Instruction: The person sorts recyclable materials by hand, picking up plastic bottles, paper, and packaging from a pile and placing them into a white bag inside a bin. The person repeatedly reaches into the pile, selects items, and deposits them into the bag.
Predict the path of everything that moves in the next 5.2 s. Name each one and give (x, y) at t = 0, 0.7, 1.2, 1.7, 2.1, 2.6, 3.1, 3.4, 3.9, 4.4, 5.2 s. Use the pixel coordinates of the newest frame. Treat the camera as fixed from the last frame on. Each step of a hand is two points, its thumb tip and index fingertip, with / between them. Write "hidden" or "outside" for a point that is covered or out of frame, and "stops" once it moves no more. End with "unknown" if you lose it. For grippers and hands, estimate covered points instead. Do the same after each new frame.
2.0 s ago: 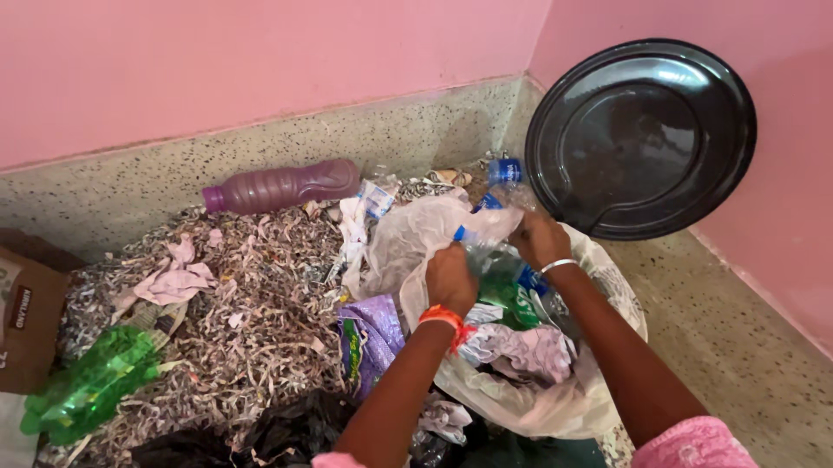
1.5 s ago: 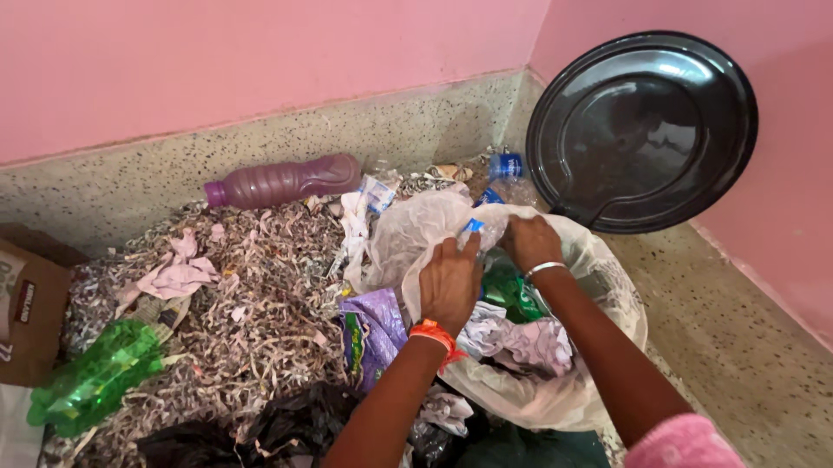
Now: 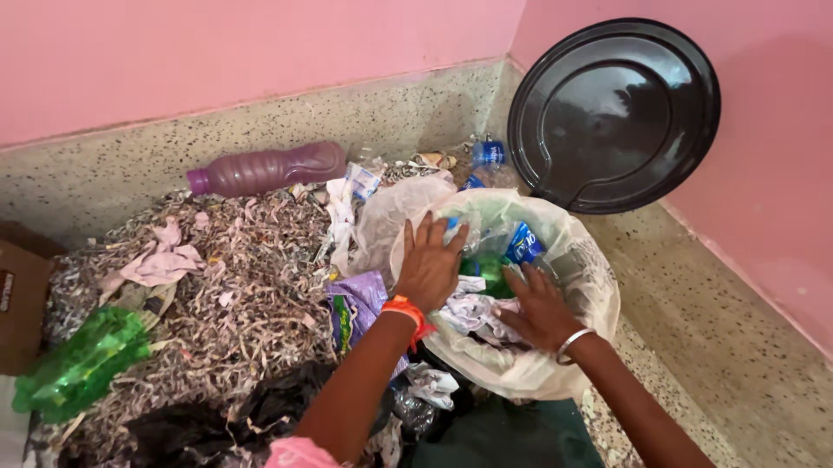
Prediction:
crumpled pale lilac paper: (479, 313) (497, 315) (490, 320) (490, 320) (490, 320) (479, 311) (482, 332) (475, 309) (467, 315) stops
left hand: (455, 260)/(465, 229) (477, 272)/(480, 242) (482, 286)/(482, 233) (454, 266)/(482, 229) (465, 280)/(473, 232) (461, 301)/(457, 291) (471, 293)/(458, 281) (473, 312)/(467, 300) (386, 279)/(374, 234) (264, 298)/(239, 250) (185, 378)/(159, 335)
right hand: (500, 309)/(507, 262) (534, 320)/(534, 304) (525, 287)/(525, 284) (525, 325)/(521, 294) (523, 314)/(518, 284) (505, 338)/(492, 321) (495, 345)/(498, 333) (499, 329)/(497, 324) (460, 266)/(487, 213) (332, 289)/(341, 225) outside

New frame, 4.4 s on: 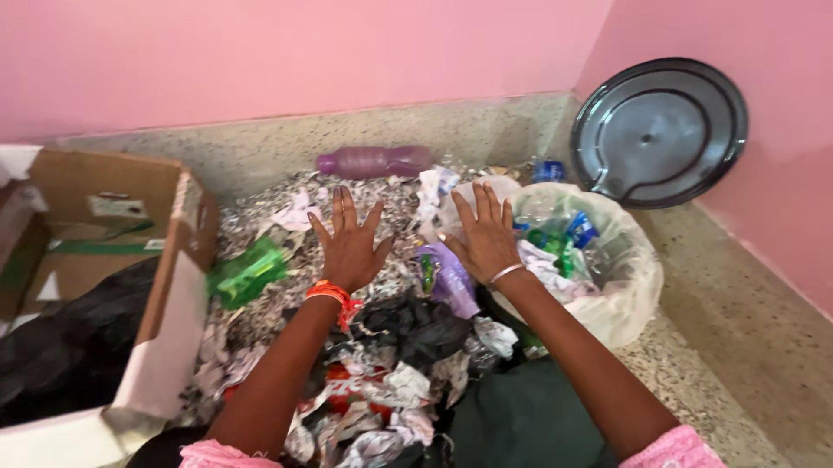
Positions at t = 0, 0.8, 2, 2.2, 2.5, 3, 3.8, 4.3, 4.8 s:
white paper piece: (429, 192) (429, 192) (429, 192) (429, 192) (429, 192) (429, 192) (390, 204) (361, 217) (370, 221)
small clear and red wrapper scrap: hidden hidden (281, 287) (287, 284) (313, 274) (349, 247) (371, 220) hidden hidden
left hand: (390, 240)/(380, 203) (314, 298)/(301, 264) (269, 279)/(264, 269) (273, 275)/(271, 264) (297, 270)/(298, 256) (332, 246)/(331, 231) (364, 234)/(366, 218) (374, 223)/(373, 223) (378, 233)/(380, 237)
right hand: (444, 237)/(457, 192) (311, 389)/(290, 360) (378, 297)/(374, 290) (414, 278)/(411, 261) (445, 288)/(461, 252) (428, 254)/(433, 228) (402, 227)/(398, 216) (387, 231)/(391, 228) (396, 237)/(396, 229)

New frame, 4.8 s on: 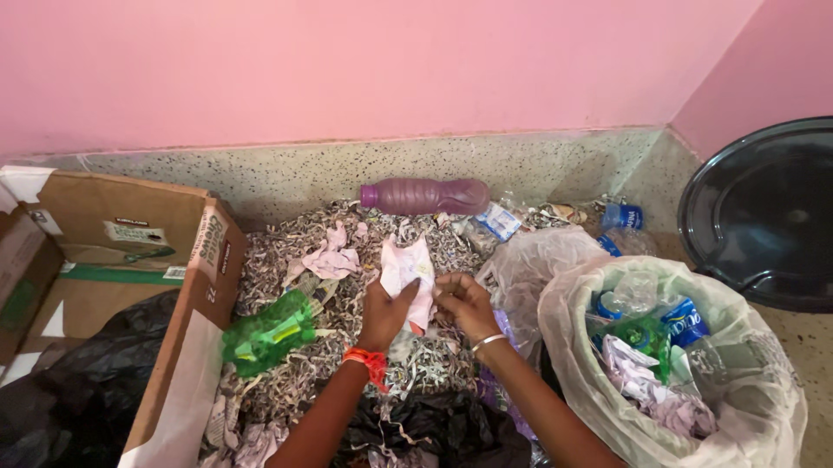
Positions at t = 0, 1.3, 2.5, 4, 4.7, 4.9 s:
clear Sah Jal bottle: (495, 224) (510, 234) (665, 280) (683, 354) (684, 362) (684, 362)
white paper piece: (407, 274) (425, 283) (568, 280) (600, 338) (602, 343) (596, 333)
left hand: (415, 289)/(417, 291) (444, 319)/(430, 291) (580, 308)/(565, 267) (587, 367)/(586, 348) (583, 351)/(577, 312) (582, 349)/(574, 326)
right hand: (437, 293)/(437, 283) (493, 263)/(504, 249) (656, 325)/(686, 296) (644, 385)/(650, 337) (604, 390)/(586, 356) (599, 383)/(583, 367)

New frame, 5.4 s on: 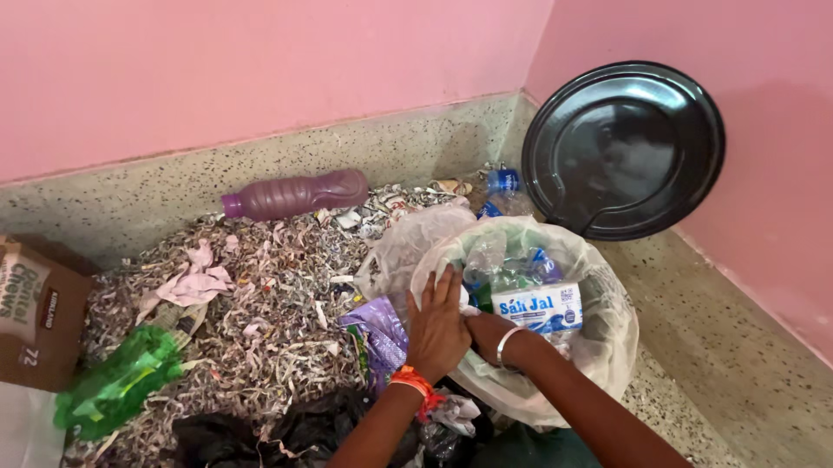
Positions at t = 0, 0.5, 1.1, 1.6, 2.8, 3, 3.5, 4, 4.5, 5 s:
clear Sah Jal bottle: (536, 309) (536, 309) (539, 317) (535, 321) (524, 335) (528, 340) (526, 349) (525, 344) (532, 344) (526, 338)
white paper piece: (467, 300) (470, 313) (473, 331) (475, 327) hidden hidden (469, 294) stops
left hand: (458, 323)/(452, 274) (464, 327)/(451, 313) (457, 326)/(448, 316) (456, 326)/(450, 319) (484, 345)/(488, 325) (488, 338)/(492, 327) (505, 332)/(503, 333) (498, 356)/(497, 341) (507, 337)/(501, 326) (503, 352)/(499, 336)
right hand: (472, 341)/(462, 332) (467, 334)/(466, 330) (542, 323)/(557, 288) (533, 295)/(519, 276) (566, 351)/(546, 306) (562, 357)/(550, 316) (539, 357)/(531, 311) (533, 357)/(532, 310) (550, 352)/(544, 326) (535, 343)/(539, 316)

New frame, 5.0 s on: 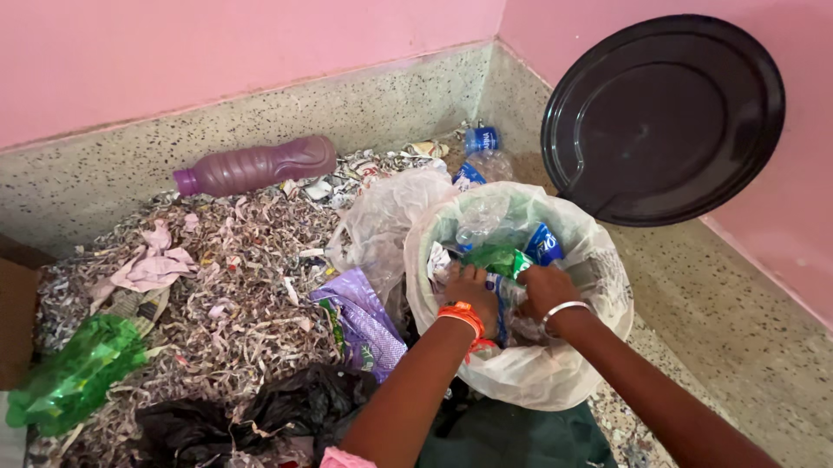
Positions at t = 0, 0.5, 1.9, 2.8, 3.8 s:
left hand: (486, 324)/(483, 308) (501, 315)/(495, 300) (495, 322)/(491, 300) (470, 305)/(457, 275) (485, 301)/(465, 279)
right hand: (519, 314)/(523, 286) (522, 287)/(524, 279) (510, 300)/(516, 282) (539, 336)/(526, 310) (530, 299)/(522, 293)

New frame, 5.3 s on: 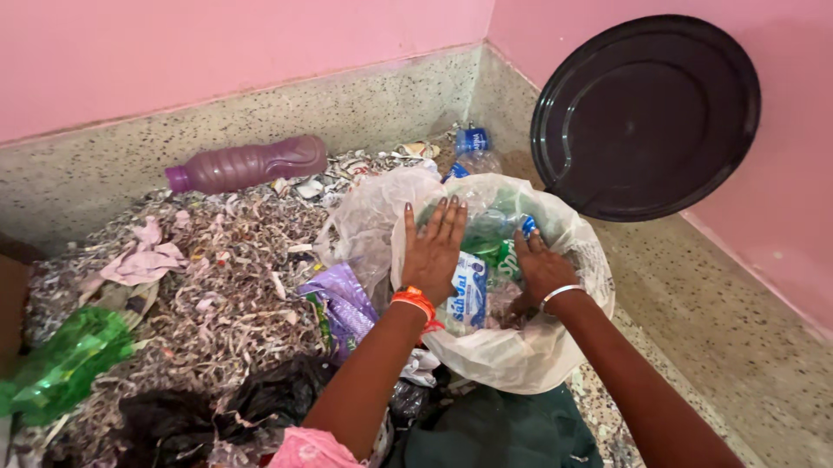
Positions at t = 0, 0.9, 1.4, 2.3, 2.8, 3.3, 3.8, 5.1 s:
clear Sah Jal bottle: (474, 291) (474, 291) (471, 277) (473, 286) (471, 310) (476, 274) (477, 294) (474, 280)
left hand: (453, 289)/(462, 204) (460, 290)/(453, 213) (458, 293)/(448, 238) (456, 294)/(451, 264) (448, 239)/(449, 209) (454, 261)/(467, 209) (452, 268)/(468, 209) (438, 273)/(429, 213)
right hand: (515, 312)/(522, 229) (517, 305)/(501, 221) (519, 285)/(509, 232) (465, 292)/(453, 258) (455, 311)/(454, 298) (463, 311)/(459, 284) (511, 317)/(513, 301) (508, 286)/(517, 251)

